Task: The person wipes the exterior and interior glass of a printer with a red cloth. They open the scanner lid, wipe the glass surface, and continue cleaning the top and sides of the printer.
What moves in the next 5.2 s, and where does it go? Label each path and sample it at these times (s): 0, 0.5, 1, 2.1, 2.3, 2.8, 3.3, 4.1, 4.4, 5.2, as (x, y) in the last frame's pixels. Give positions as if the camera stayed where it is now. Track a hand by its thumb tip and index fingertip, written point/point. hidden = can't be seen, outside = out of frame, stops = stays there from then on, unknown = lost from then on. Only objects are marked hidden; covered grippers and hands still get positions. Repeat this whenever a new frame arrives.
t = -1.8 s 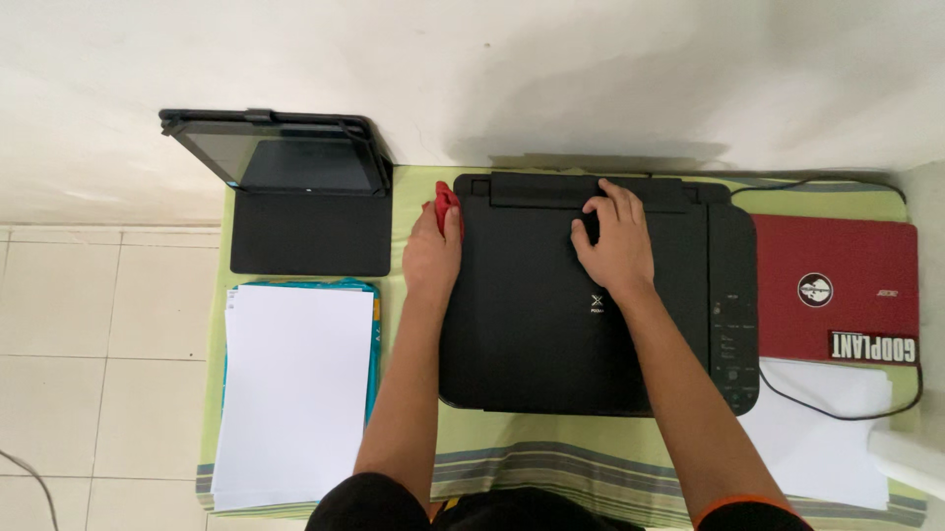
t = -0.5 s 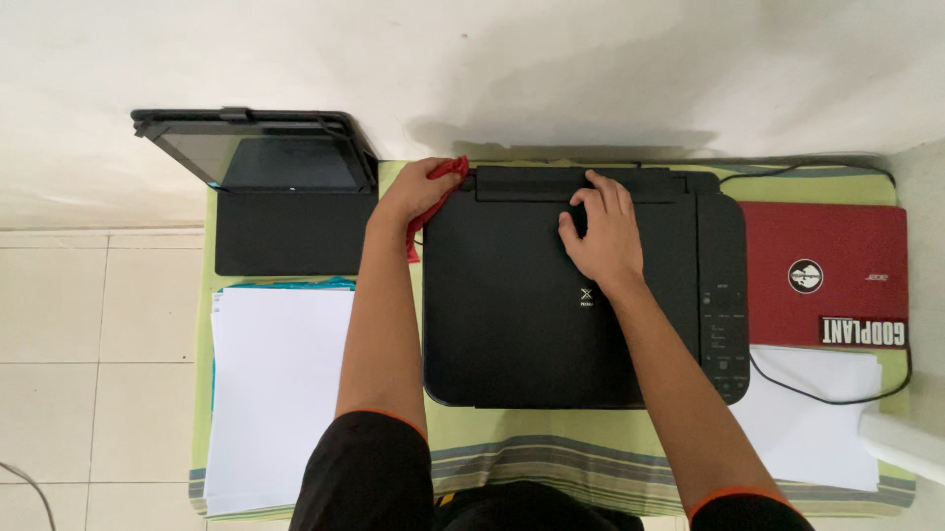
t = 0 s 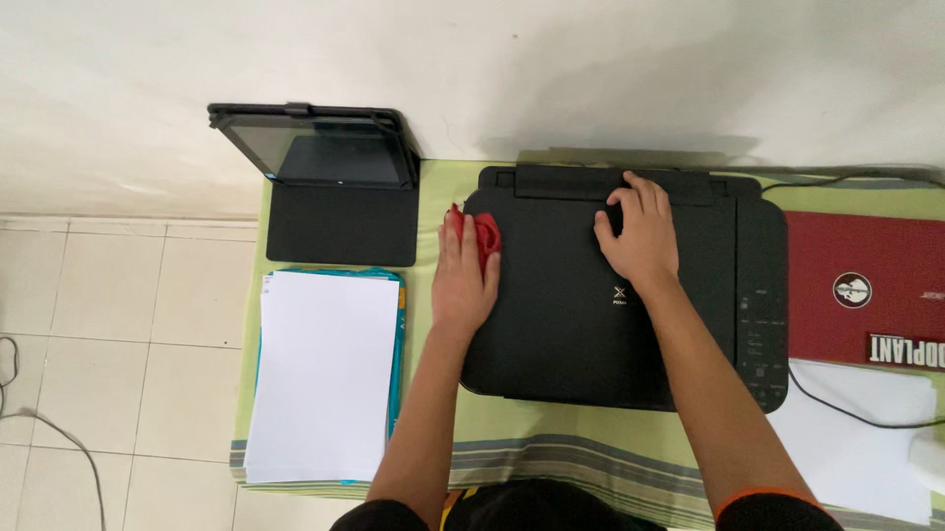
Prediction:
red cloth: (475, 236) (510, 318) (516, 306) (535, 322) (496, 334) (697, 355) (501, 330) (662, 270) (507, 277) (598, 223)
left hand: (496, 256)/(468, 217) (575, 330)/(549, 277) (471, 322)/(455, 292) (448, 328)/(443, 300) (448, 326)/(446, 299) (458, 329)/(448, 299) (451, 322)/(444, 298) (457, 326)/(446, 299) (471, 284)/(451, 265) (476, 258)/(454, 233)
right hand: (601, 216)/(614, 203) (592, 238)/(599, 224) (486, 338)/(515, 292) (513, 339)/(536, 296) (483, 366)/(480, 322) (682, 373)/(695, 330) (490, 370)/(485, 320) (628, 287)/(659, 249) (490, 320)/(488, 273) (576, 246)/(591, 202)

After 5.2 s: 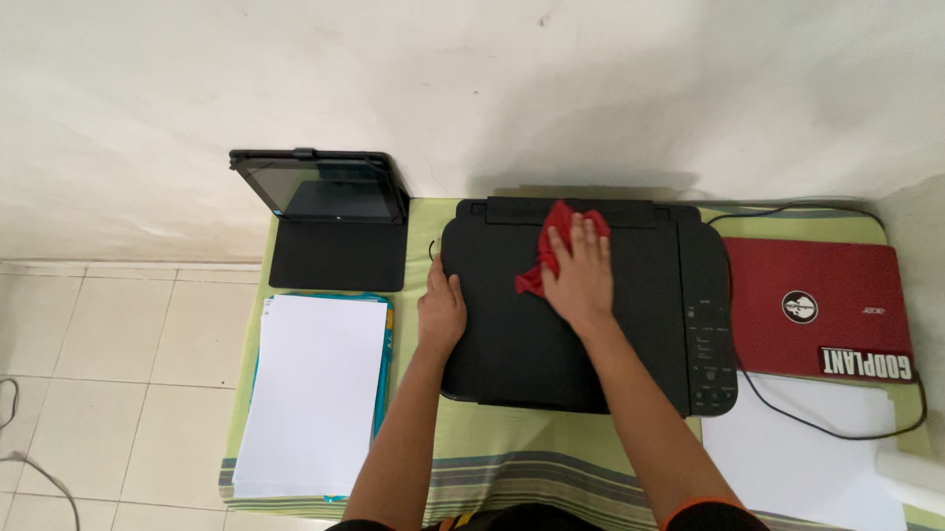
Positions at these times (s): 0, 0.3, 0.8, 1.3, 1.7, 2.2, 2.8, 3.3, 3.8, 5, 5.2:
red cloth: (563, 243) (478, 262) (657, 251) (505, 225) (550, 222) (517, 216) (613, 214) (548, 220) (511, 299) (570, 298) (646, 300)
left hand: (455, 276)/(436, 255) (450, 273)/(437, 253) (451, 271)/(436, 254) (456, 235)/(445, 224) (465, 224)/(454, 218) (464, 224)/(456, 218) (464, 224)/(455, 217) (462, 223)/(458, 215) (465, 252)/(440, 232) (456, 313)/(430, 290) (463, 338)/(430, 309)
right hand: (544, 264)/(556, 225) (469, 299)/(462, 254) (632, 267)/(658, 232) (491, 248)/(496, 208) (544, 239)/(550, 197) (516, 216)/(525, 188) (615, 229)/(615, 190) (535, 235)/(552, 201) (515, 324)/(503, 283) (563, 318)/(566, 279) (632, 311)/(649, 274)

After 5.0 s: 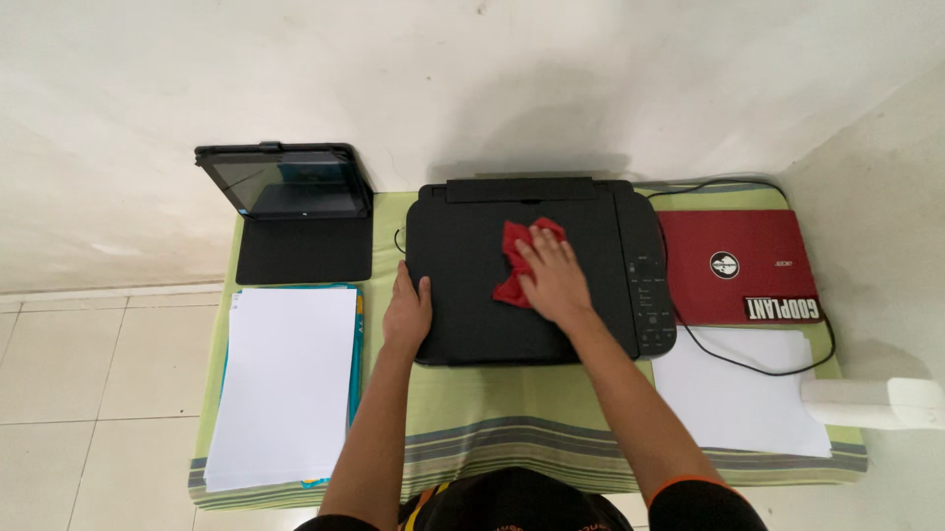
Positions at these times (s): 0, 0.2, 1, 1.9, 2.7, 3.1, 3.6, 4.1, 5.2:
red cloth: (527, 257) (593, 252) (532, 310) (483, 344) (461, 337) (584, 333) (490, 313) (597, 332) (615, 322)
left hand: (424, 280)/(397, 263) (432, 301)/(399, 278) (425, 301)/(420, 298) (428, 303)/(411, 282) (439, 311)/(410, 283) (438, 311)/(411, 284) (431, 304)/(413, 281) (436, 309)/(415, 282) (409, 306)/(399, 289)
right hand: (523, 276)/(522, 240) (582, 263)/(593, 228) (528, 333)/(527, 293) (480, 375)/(473, 333) (453, 359)/(454, 321) (579, 353)/(580, 315) (473, 335)/(486, 297) (587, 347)/(595, 311) (600, 338)/(612, 302)

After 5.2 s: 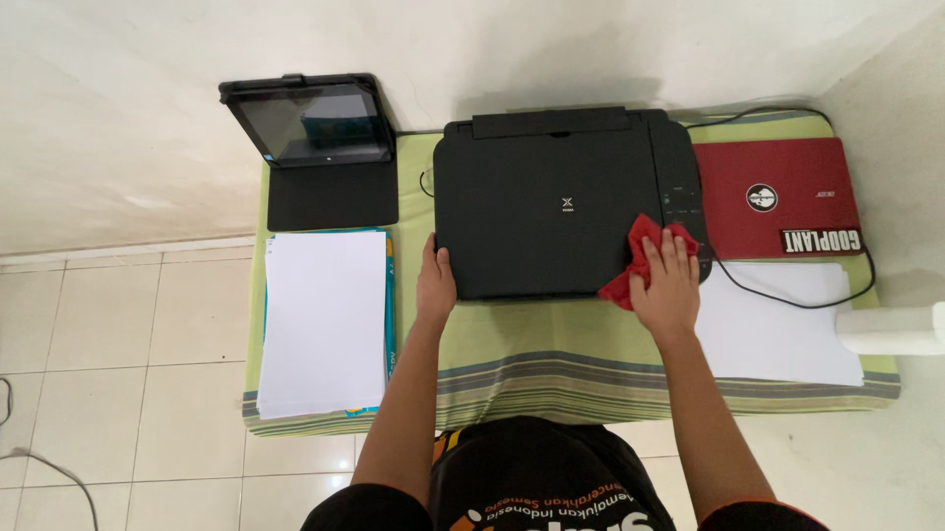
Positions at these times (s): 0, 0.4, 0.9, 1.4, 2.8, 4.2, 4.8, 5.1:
red cloth: (648, 258) (527, 247) (603, 280) (537, 249) (471, 253) (619, 178) (489, 156) (502, 211)
left hand: (441, 247)/(429, 233) (440, 250)/(429, 235) (440, 252)/(429, 236) (441, 252)/(429, 237) (446, 249)/(437, 229) (447, 187)/(434, 175) (446, 184)/(435, 166) (445, 190)/(438, 174)
right hand: (633, 274)/(645, 238) (516, 268)/(522, 227) (593, 303)/(593, 262) (523, 271)/(528, 229) (471, 282)/(460, 239) (607, 202)/(613, 159) (477, 182)/(481, 137) (498, 242)/(493, 194)

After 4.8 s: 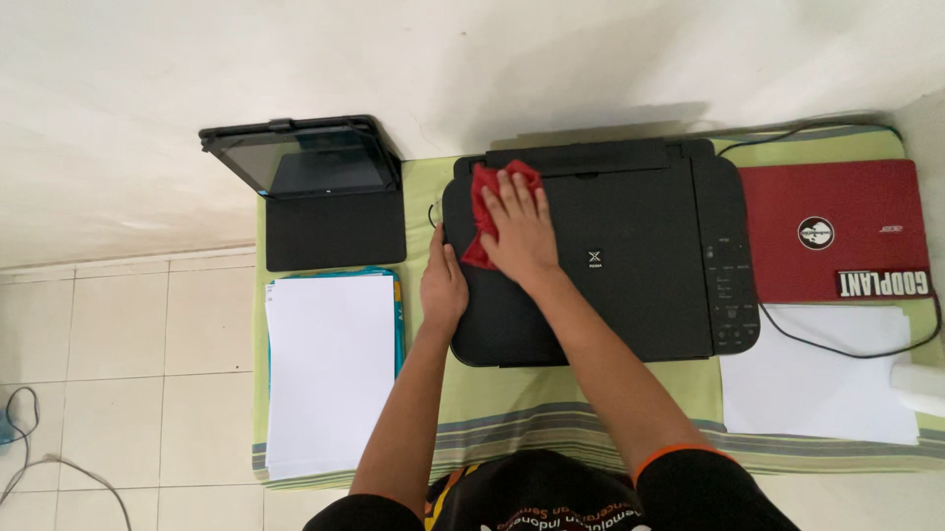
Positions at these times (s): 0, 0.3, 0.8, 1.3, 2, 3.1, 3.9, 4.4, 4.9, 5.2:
red cloth: (498, 207) (513, 274) (643, 209) (489, 288) (566, 187) (502, 193) (657, 179) (495, 271) (649, 236) (510, 290)
left hand: (449, 244)/(438, 220) (449, 249)/(441, 226) (451, 247)/(439, 224) (450, 204)/(427, 188) (450, 202)/(440, 189) (453, 202)/(445, 185) (452, 202)/(443, 185) (465, 233)/(440, 212) (459, 304)/(430, 278) (456, 304)/(434, 277)
right hand: (485, 235)/(489, 184) (509, 308)/(502, 256) (619, 222)/(650, 184) (486, 319)/(476, 271) (543, 204)/(568, 159) (487, 221)/(488, 171) (630, 188)/(662, 152) (487, 301)/(482, 253) (622, 246)/(654, 212) (494, 316)/(503, 271)

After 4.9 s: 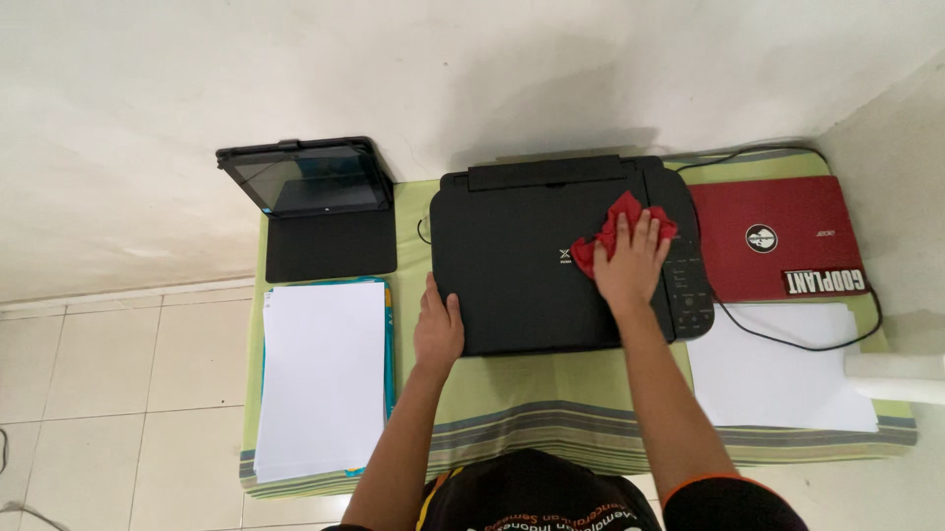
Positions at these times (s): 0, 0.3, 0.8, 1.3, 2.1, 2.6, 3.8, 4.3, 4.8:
red cloth: (622, 233) (499, 282) (592, 275) (502, 316) (593, 303) (554, 327) (696, 318) (673, 203) (678, 282)
left hand: (453, 294)/(426, 273) (449, 295)/(429, 273) (445, 296)/(426, 274) (444, 296)/(426, 272) (442, 294)/(424, 272) (443, 294)/(424, 272) (615, 316)/(587, 269) (638, 305)/(614, 259) (638, 304)/(614, 258)
right hand: (598, 242)/(625, 212) (484, 306)/(492, 264) (579, 293)/(586, 254) (493, 343)/(492, 299) (571, 319)/(593, 282) (550, 356)/(542, 313) (683, 341)/(681, 301) (671, 213)/(679, 177) (677, 313)/(663, 273)

